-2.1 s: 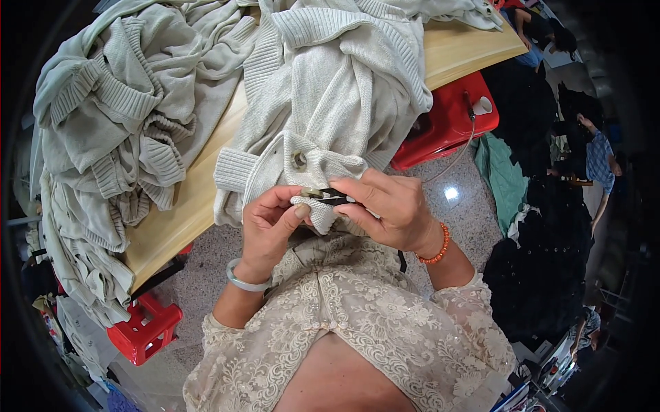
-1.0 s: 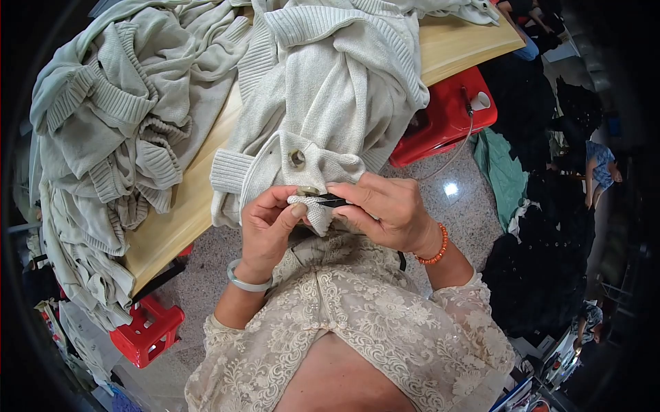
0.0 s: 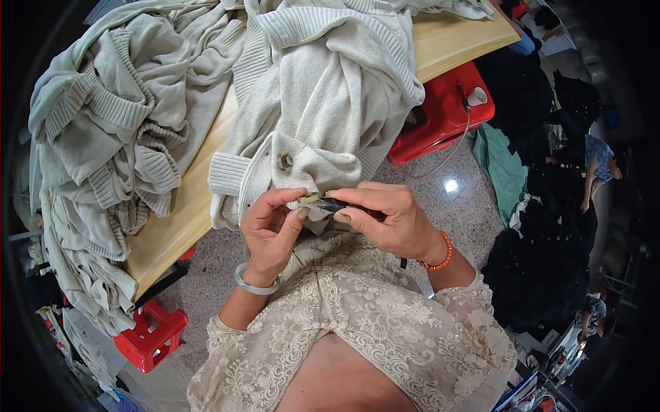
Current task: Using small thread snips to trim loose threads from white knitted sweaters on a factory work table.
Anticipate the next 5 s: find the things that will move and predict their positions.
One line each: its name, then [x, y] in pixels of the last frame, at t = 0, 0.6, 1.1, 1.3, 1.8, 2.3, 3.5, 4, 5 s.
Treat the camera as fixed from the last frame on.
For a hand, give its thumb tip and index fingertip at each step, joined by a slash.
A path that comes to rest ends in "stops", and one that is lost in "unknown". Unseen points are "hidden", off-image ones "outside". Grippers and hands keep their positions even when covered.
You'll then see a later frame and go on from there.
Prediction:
black thread snips: [336, 206] [336, 205] [336, 206] [336, 205] [339, 200] [335, 200] [332, 210] [392, 161] [382, 166]
white knitted buttoned sweater: [307, 173] [309, 174] [309, 174] [309, 175] [310, 173] [309, 173] [311, 171] [320, 182] [317, 181]
right hand: [348, 215]/[336, 193] [346, 212]/[334, 195] [343, 211]/[334, 197] [344, 210]/[334, 195] [346, 208]/[338, 192] [346, 208]/[336, 188] [328, 218]/[331, 194] [372, 163]/[368, 165] [355, 173]/[351, 170]

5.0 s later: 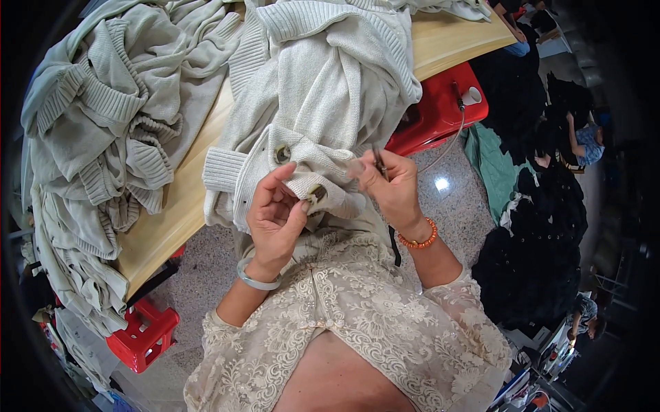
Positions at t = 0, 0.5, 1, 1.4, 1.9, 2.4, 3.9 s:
black thread snips: [379, 163] [345, 207] [363, 195] [380, 155] [361, 187] [499, 184] hidden
white knitted buttoned sweater: [313, 177] [309, 176] [309, 179] [316, 186] [309, 186] [350, 181] [265, 126]
left hand: [308, 202]/[294, 165] [308, 213]/[286, 163] [291, 207]/[282, 159] [297, 220]/[287, 170] [275, 207]/[275, 160] [294, 210]/[272, 178] [82, 130]/[97, 112]
right hand: [352, 170]/[348, 166] [328, 213]/[331, 202] [332, 203]/[323, 176] [353, 159]/[349, 161] [331, 199]/[329, 173] [464, 171]/[468, 153] [561, 22]/[538, 4]

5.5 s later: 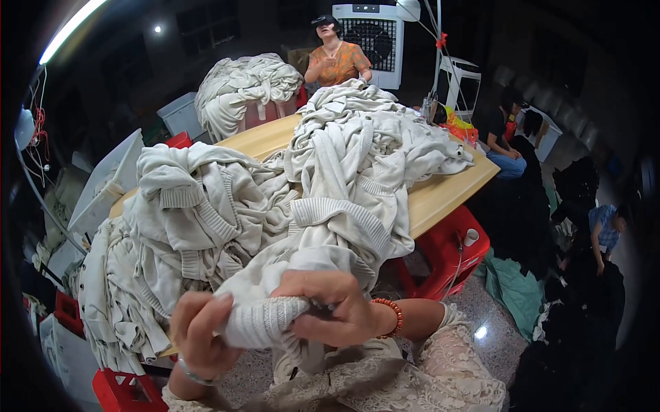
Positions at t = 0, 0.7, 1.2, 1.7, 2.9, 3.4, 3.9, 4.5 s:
black thread snips: hidden [467, 194] [452, 171] hidden hidden hidden hidden [430, 186]
white knitted buttoned sweater: [273, 294] [300, 255] [280, 277] [273, 348] [378, 257] [405, 254] [362, 227] [189, 107]
left hand: [249, 317]/[226, 293] [179, 199]/[170, 175] [160, 185]/[168, 177] [454, 122]/[478, 113] [390, 313]/[400, 282] [394, 285]/[395, 263] [373, 219]/[369, 202] [167, 67]/[158, 54]
right hand: [295, 324]/[272, 305] [417, 212]/[412, 195] [401, 178]/[395, 163] [358, 256]/[385, 207] [422, 250]/[429, 219] [474, 233]/[475, 207] [443, 205]/[444, 191] [419, 190]/[403, 189]

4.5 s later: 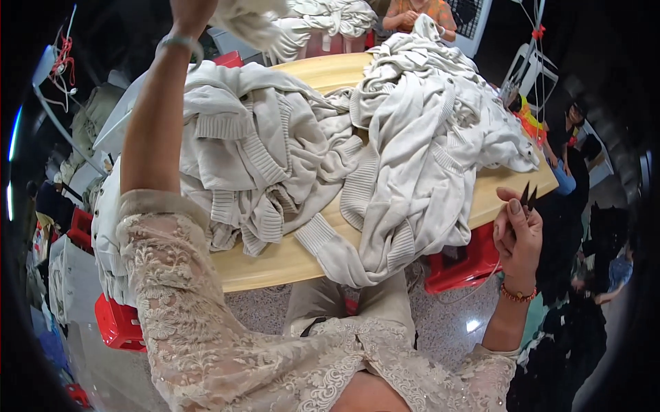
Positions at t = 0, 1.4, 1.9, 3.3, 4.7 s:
black thread snips: [527, 201] [496, 351] [466, 343] [414, 199] [383, 225]
white knitted buttoned sweater: [247, 19] [225, 160] stops
white knitted buttoned sweater: [407, 175] [412, 172] [340, 222] [398, 225] [342, 252]
left hand: outside [423, 203]/[430, 197] [253, 271]/[265, 265] [299, 368]/[315, 366] [270, 284]/[255, 263]
right hand: [515, 200]/[497, 190] [539, 388]/[536, 381] [537, 350]/[539, 343] [403, 189]/[394, 192] [390, 226]/[381, 214]

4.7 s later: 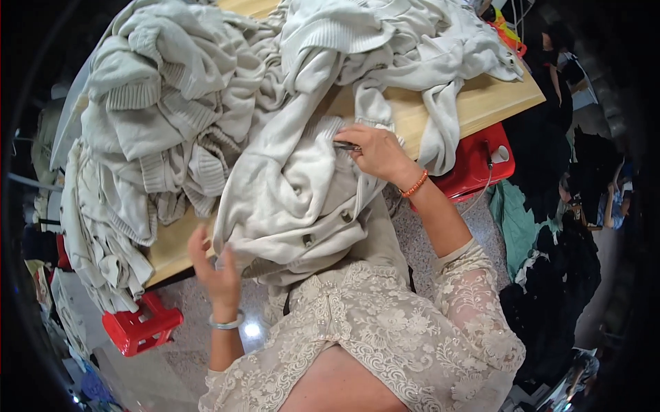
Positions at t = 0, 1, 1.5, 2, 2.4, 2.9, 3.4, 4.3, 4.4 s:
black thread snips: [346, 146] [350, 180] [352, 201] [277, 224] [284, 242] [290, 248] [296, 262] [268, 249] [268, 249]
white knitted buttoned sweater: [297, 191] [301, 187] [286, 191] [281, 181] [275, 185] [281, 185] [281, 190] stops
left hand: [230, 245]/[207, 226] [228, 214]/[214, 193] [240, 235]/[232, 209] [236, 234]/[225, 207] [249, 239]/[244, 221] [256, 258]/[248, 246] [256, 255]/[259, 237] [249, 253]/[258, 229] [247, 253]/[258, 227]
right hand: [355, 146]/[342, 134] [455, 96]/[443, 76] [353, 190]/[329, 177] [284, 218]/[253, 201] [285, 229]/[258, 213] [292, 234]/[266, 214] [296, 239]/[268, 228] [286, 259]/[271, 233] [286, 258]/[271, 233]

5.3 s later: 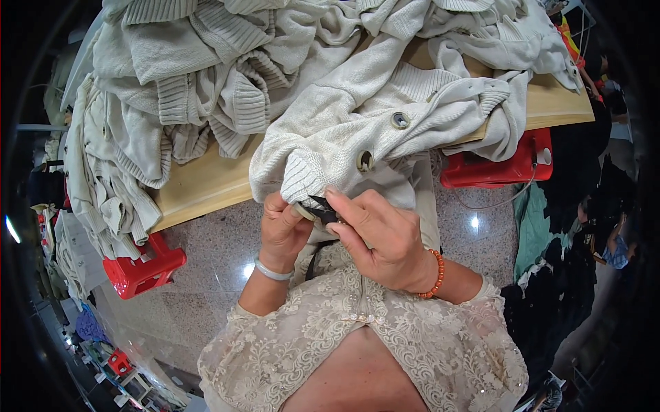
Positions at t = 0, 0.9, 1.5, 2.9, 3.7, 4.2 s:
black thread snips: [324, 211] [334, 191] [372, 157] [366, 192] stops
white knitted buttoned sweater: [343, 139] [343, 137] [361, 129] [368, 131] [366, 131] [364, 135]
left hand: [295, 211]/[304, 187] [300, 210]/[309, 186] [303, 184]/[320, 155] [322, 183]/[341, 159] [324, 181]/[340, 167] [336, 181]/[340, 164]
right hand: [340, 224]/[333, 192] [350, 203]/[344, 172] [366, 160]/[361, 139] [373, 209]/[379, 175] [380, 202]/[376, 174] [392, 200]/[380, 179]

